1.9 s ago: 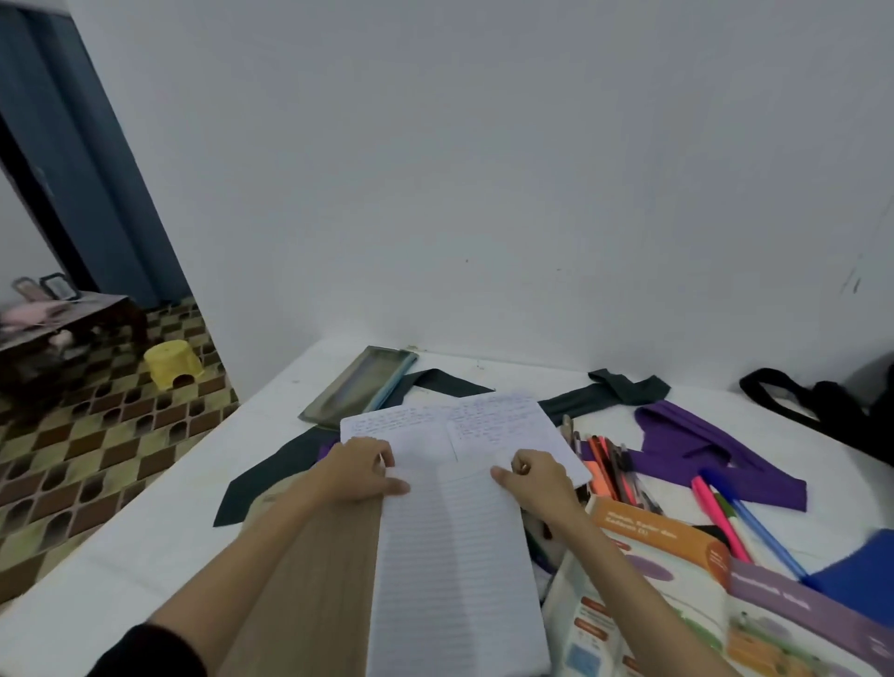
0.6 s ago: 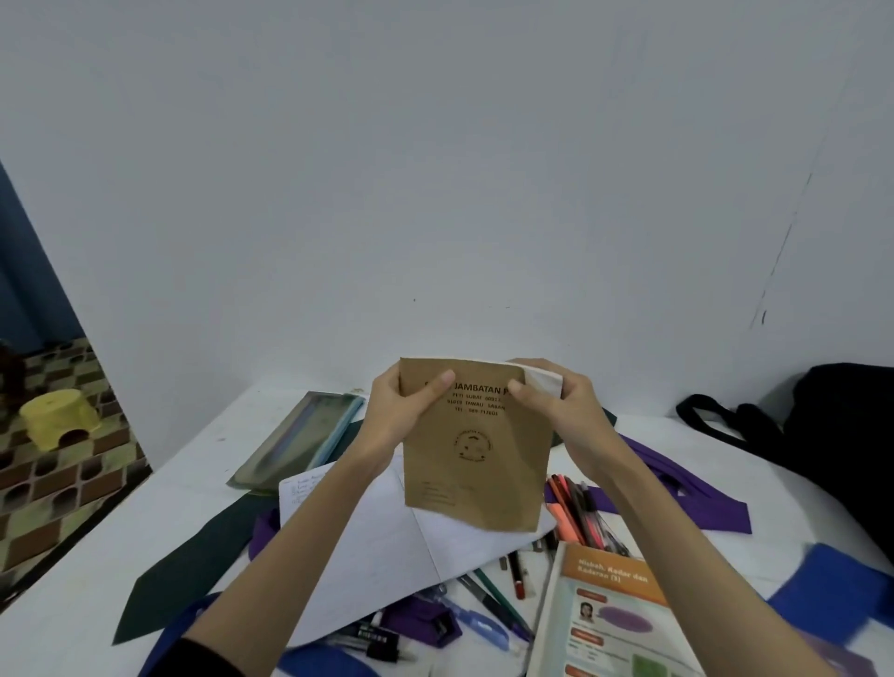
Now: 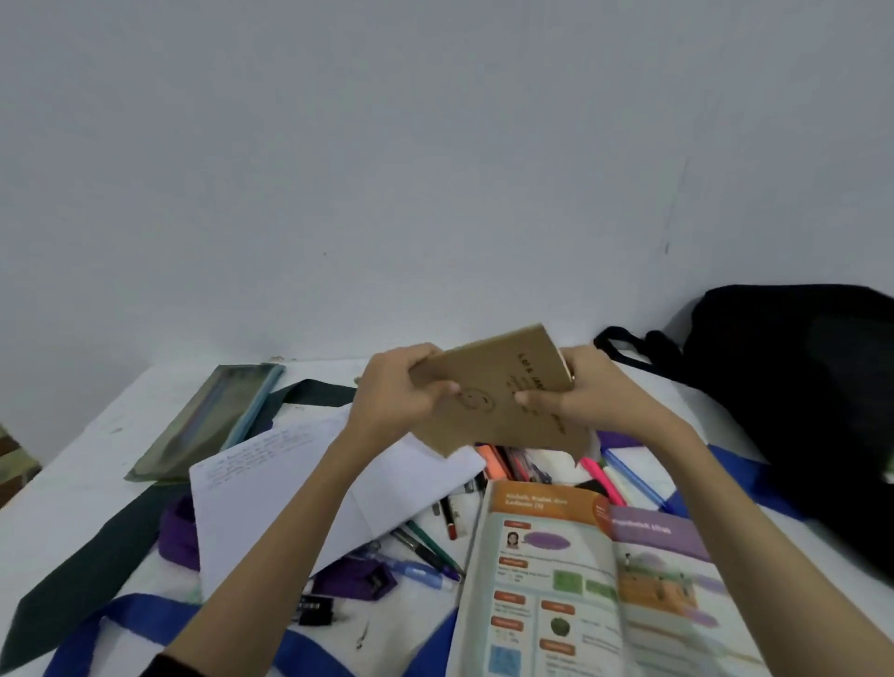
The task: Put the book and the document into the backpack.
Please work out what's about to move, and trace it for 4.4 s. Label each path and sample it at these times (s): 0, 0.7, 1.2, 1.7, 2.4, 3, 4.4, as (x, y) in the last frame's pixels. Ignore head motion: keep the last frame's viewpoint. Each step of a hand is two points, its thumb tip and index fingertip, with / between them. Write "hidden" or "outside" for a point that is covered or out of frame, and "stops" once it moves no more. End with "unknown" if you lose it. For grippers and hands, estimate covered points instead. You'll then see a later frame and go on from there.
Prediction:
larger brown exercise book: (500, 395) outside outside outside outside (869, 358) hidden
black ASUS backpack: (799, 391) (799, 391) outside outside outside outside outside
left hand: (456, 380)/(451, 370) outside/(831, 371) (789, 353)/(779, 350) outside outside outside (547, 436)/(548, 444)
right hand: (516, 394)/(516, 383) outside outside outside outside (892, 370)/(873, 365) (650, 400)/(659, 407)

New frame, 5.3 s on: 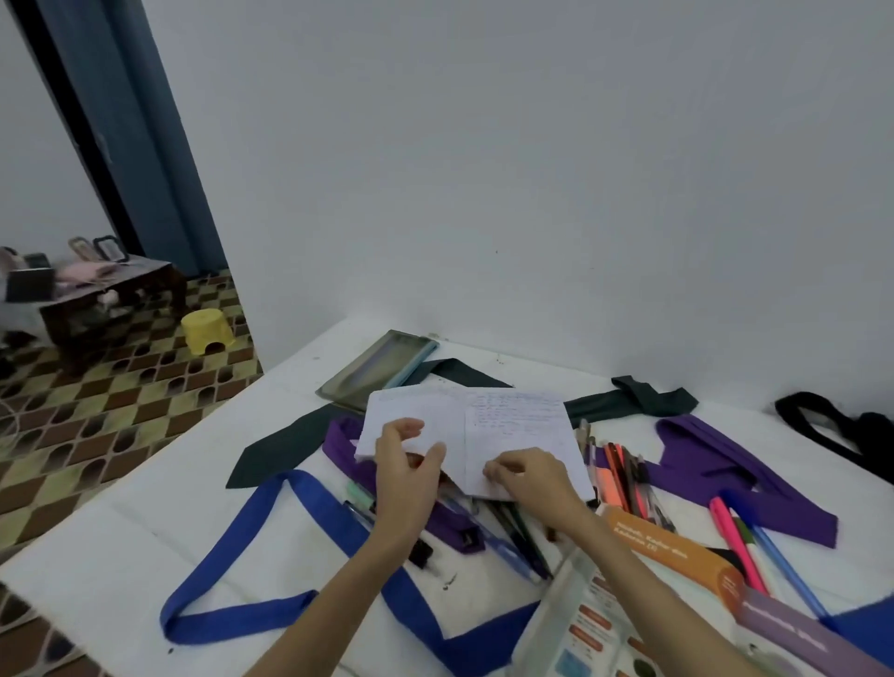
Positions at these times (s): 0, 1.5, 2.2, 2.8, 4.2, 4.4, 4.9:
smaller brown exercise book with handwritten pages: (468, 436) (587, 393) (804, 484) outside outside outside outside
black ASUS backpack: (855, 436) (855, 436) (855, 436) (855, 436) outside outside outside
left hand: (436, 440)/(422, 421) (558, 397)/(554, 373) (700, 491)/(702, 466) outside outside outside outside
right hand: (488, 461)/(484, 476) (626, 430)/(639, 399) (769, 500)/(782, 464) outside outside outside outside

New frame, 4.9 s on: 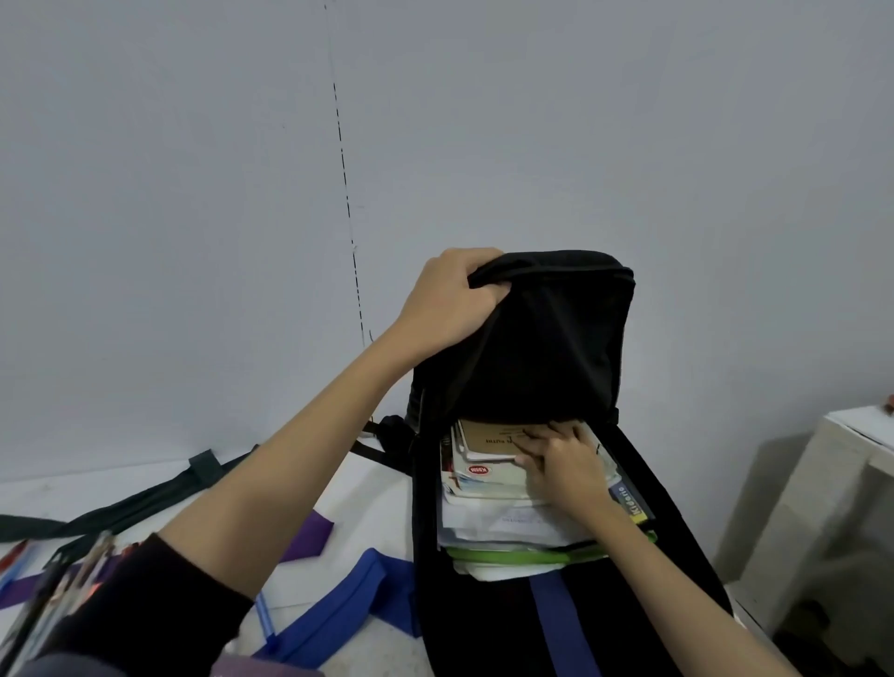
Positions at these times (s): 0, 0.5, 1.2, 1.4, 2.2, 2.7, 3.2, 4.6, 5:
Matematik textbook: (258, 669) (258, 669) (258, 669) (258, 669) outside outside outside (602, 481) (575, 469)
black ASUS backpack: (545, 475) (545, 464) (555, 502) (566, 510) (566, 510) (566, 510) (566, 510) (549, 553) (544, 498)
left hand: (500, 281)/(519, 280) (510, 277)/(533, 278) (398, 412)/(401, 426) (272, 574)/(270, 573) (20, 668)/(50, 657) outside/(204, 663) (126, 674)/(158, 629) (395, 443)/(400, 442) (466, 283)/(470, 297)
right hand: (514, 459)/(512, 439) (492, 444)/(493, 435) (439, 429)/(440, 439) (319, 515)/(329, 528) (239, 636)/(248, 635) (265, 667)/outside (238, 614)/(245, 595) (658, 452)/(650, 449) (621, 461)/(612, 462)

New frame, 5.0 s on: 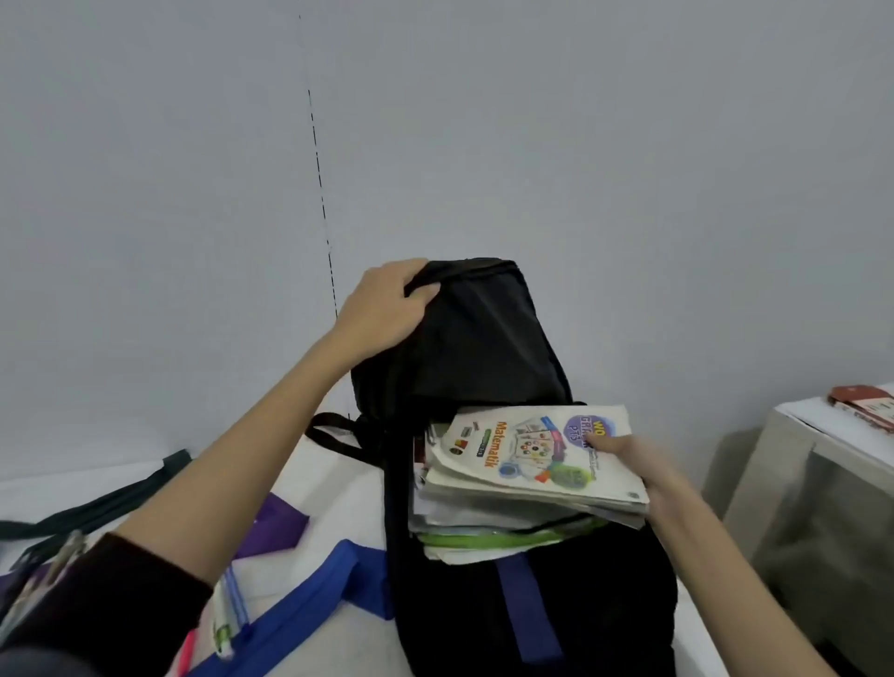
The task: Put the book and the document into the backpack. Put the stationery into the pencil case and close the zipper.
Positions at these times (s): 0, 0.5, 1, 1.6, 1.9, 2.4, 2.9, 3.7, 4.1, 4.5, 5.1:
Matematik textbook: (538, 454) (482, 411) (478, 416) (476, 413) (473, 414) (473, 410) (491, 430) hidden hidden hidden hidden
black ASUS backpack: (510, 482) (516, 447) (514, 440) (508, 431) (508, 435) (514, 452) (521, 493) (519, 529) (499, 474) (493, 471) (507, 505)
left hand: (433, 278)/(437, 292) (481, 263)/(491, 270) (480, 238)/(496, 243) (473, 238)/(491, 242) (466, 243)/(486, 247) (473, 252)/(490, 256) (489, 309)/(505, 315) (523, 461)/(526, 463) (552, 384)/(556, 371) (554, 398)/(560, 392) (618, 486)/(622, 500)
right hand: (580, 446)/(572, 447) (474, 400)/(490, 401) (474, 441)/(473, 435) (500, 420)/(493, 406) (479, 416)/(494, 428) (439, 450)/(440, 442) (582, 353)/(584, 316) (593, 415)/(587, 422) (575, 429)/(560, 411) (589, 407)/(588, 412) (662, 554)/(666, 566)

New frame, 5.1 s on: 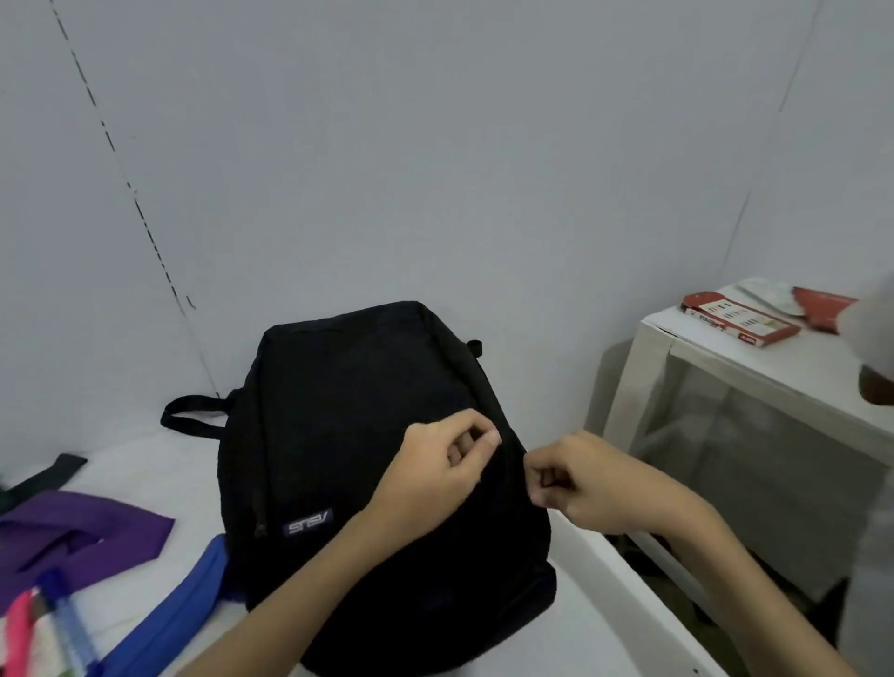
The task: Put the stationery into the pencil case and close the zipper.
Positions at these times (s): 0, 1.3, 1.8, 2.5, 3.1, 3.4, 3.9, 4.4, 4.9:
black ASUS backpack: (384, 475) (379, 496) (377, 499) (377, 495) (393, 469) (413, 471) (393, 484) (368, 485) (353, 457)
left hand: (494, 432)/(499, 445) (458, 573)/(463, 580) (353, 601)/(362, 613) (188, 594)/(175, 617) (215, 429)/(222, 432) (233, 429)/(234, 429) (265, 538)/(266, 548) (244, 545)/(254, 548) (247, 535)/(249, 553)
right hand: (541, 489)/(543, 501) (530, 483)/(515, 472) (437, 575)/(428, 554) (270, 617)/(305, 618) (290, 584)/(332, 552) (267, 587)/(311, 581) (282, 514)/(284, 508) (278, 359)/(277, 356) (236, 349)/(254, 315)

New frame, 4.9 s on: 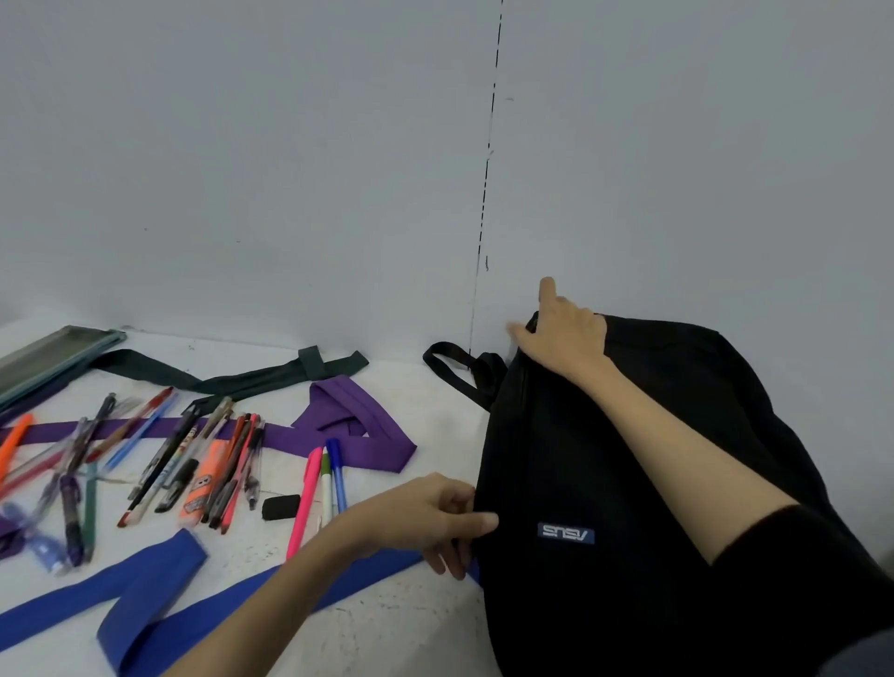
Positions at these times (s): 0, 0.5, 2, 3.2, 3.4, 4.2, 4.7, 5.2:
black ASUS backpack: (643, 503) (645, 515) hidden (530, 379) stops
mesh pencil case with blue zipper: (50, 363) (50, 363) outside outside outside outside outside outside
purple pen: hidden hidden outside outside outside (20, 382) (39, 369) outside
left hand: (496, 511)/(489, 526) (475, 459)/(484, 435) (16, 391)/(10, 369) outside outside outside outside outside
right hand: (520, 320)/(545, 293) (613, 330)/(596, 299) (31, 398)/(32, 404) outside outside outside (30, 362)/(28, 374) outside

